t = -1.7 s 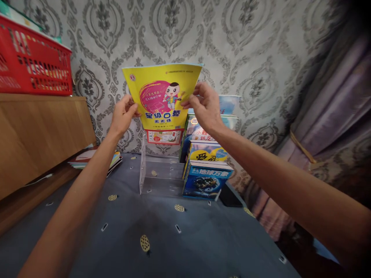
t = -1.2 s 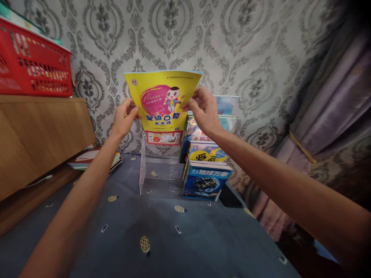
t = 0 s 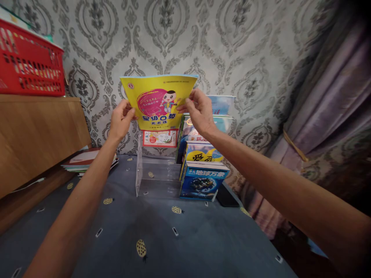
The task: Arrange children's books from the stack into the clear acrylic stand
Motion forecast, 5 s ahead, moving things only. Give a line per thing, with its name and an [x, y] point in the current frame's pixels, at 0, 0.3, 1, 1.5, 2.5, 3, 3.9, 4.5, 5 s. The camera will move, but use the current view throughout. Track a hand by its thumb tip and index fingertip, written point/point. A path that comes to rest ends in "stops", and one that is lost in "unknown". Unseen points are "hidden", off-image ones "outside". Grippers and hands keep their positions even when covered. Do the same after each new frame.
yellow math workbook with cartoon child: [159, 102] [159, 105] [160, 110] [160, 119] stops
left hand: [137, 108]/[135, 108] [139, 108]/[137, 109] [142, 111]/[140, 109] [143, 119]/[142, 116] [146, 122]/[149, 115] [146, 124]/[151, 116] [149, 119]/[150, 114] [147, 120]/[147, 115] [150, 119]/[150, 116]
right hand: [180, 96]/[178, 95] [177, 98]/[176, 94] [177, 84]/[177, 79] [183, 93]/[179, 93] [184, 96]/[178, 94] stops

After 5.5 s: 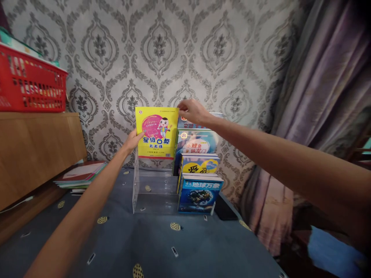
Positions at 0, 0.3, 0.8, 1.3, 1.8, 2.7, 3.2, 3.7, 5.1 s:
right hand: [180, 112]/[176, 111] [185, 116]/[182, 113] [187, 116]/[179, 114] [184, 117]/[180, 113] [181, 119]/[183, 116] [179, 120]/[179, 115] [176, 111]/[176, 109] [173, 111]/[177, 110] [176, 111]/[177, 111]

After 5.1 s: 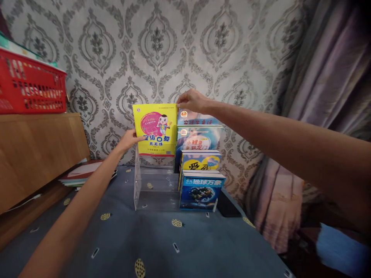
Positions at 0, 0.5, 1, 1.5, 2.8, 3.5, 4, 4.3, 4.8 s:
left hand: [147, 136]/[145, 134] [149, 136]/[146, 132] [148, 137]/[149, 133] [149, 141]/[149, 137] [171, 146]/[174, 148] [174, 142]/[174, 146] [159, 134]/[159, 132] [142, 129]/[135, 122] [142, 134]/[144, 128]
right hand: [175, 107]/[176, 107] [174, 108]/[174, 108] [179, 107]/[179, 108] [174, 107]/[176, 107] [176, 107]/[178, 111] [177, 107]/[181, 110] [182, 107]/[179, 109] [184, 107]/[179, 107] [183, 110]/[176, 105]

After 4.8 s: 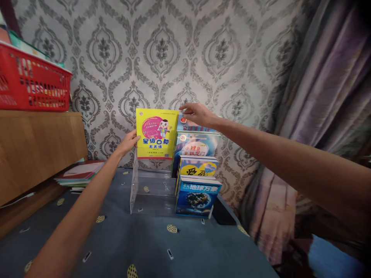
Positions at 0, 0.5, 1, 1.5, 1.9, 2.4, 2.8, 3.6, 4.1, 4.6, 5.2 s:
brown and white picture puzzle book: [81, 168] [81, 168] [81, 168] [81, 168] [81, 168] [84, 169] [81, 171] [79, 195] [90, 230] [92, 232] [116, 263]
left hand: [142, 137]/[145, 131] [141, 139]/[144, 133] [139, 142]/[141, 137] [121, 187]/[125, 182] [106, 203]/[111, 200] [86, 183]/[86, 170] [80, 187]/[86, 178] [87, 213]/[91, 209] [86, 207]/[85, 200] [84, 212]/[83, 204] [99, 242]/[87, 244]
right hand: [184, 116]/[177, 111] [182, 117]/[177, 112] [187, 115]/[182, 106] [171, 247]/[157, 247] [158, 269]/[151, 273] [160, 267]/[151, 271] [159, 268]/[151, 271] [159, 271]/[151, 274] [159, 272]/[150, 275] [159, 270]/[150, 273] [166, 275]/[156, 272]

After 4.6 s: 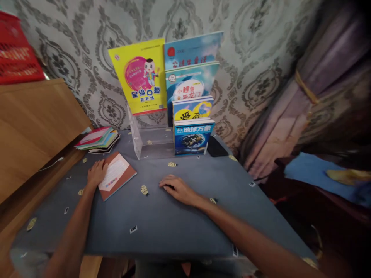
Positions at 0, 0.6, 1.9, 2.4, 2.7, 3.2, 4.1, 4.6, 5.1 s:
brown and white picture puzzle book: [115, 175] [136, 186] [185, 190] [183, 192] [183, 192] [188, 206] stops
left hand: [106, 164]/[103, 160] [120, 178]/[113, 180] [165, 181]/[170, 173] [165, 183]/[164, 173] [163, 184]/[163, 174] [184, 179]/[193, 173] [185, 185]/[193, 174] [171, 185]/[172, 173] [171, 185]/[172, 174]
right hand: [164, 187]/[158, 188] [168, 187]/[160, 186] [181, 184]/[180, 171] [190, 180]/[189, 169] [191, 181]/[190, 170] [213, 237]/[209, 215] [179, 182]/[179, 168] [175, 188]/[174, 174] [190, 178]/[189, 167]

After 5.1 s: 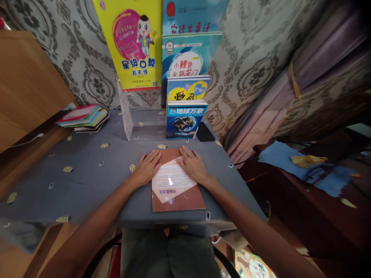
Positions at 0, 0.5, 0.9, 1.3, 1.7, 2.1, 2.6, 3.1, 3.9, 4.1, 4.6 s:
brown and white picture puzzle book: [174, 178] [172, 178] [174, 177] [173, 178] [173, 178] [170, 186] [166, 192] [176, 161] [175, 170] stops
left hand: [159, 163]/[161, 154] [159, 164]/[162, 154] [159, 164]/[162, 154] [160, 164]/[161, 154] [159, 164]/[160, 154] [159, 167]/[163, 158] [163, 168]/[170, 167] [150, 150]/[163, 162] [157, 152]/[161, 146] [157, 152]/[161, 144] [157, 152]/[159, 143]
right hand: [178, 158]/[178, 148] [162, 182]/[160, 167] [158, 216]/[153, 194] [186, 203]/[182, 183] [186, 206]/[184, 183] [193, 216]/[182, 199] [185, 213]/[178, 209] [192, 128]/[191, 142] [187, 146]/[189, 151] [180, 150]/[177, 147] [176, 157]/[174, 148]

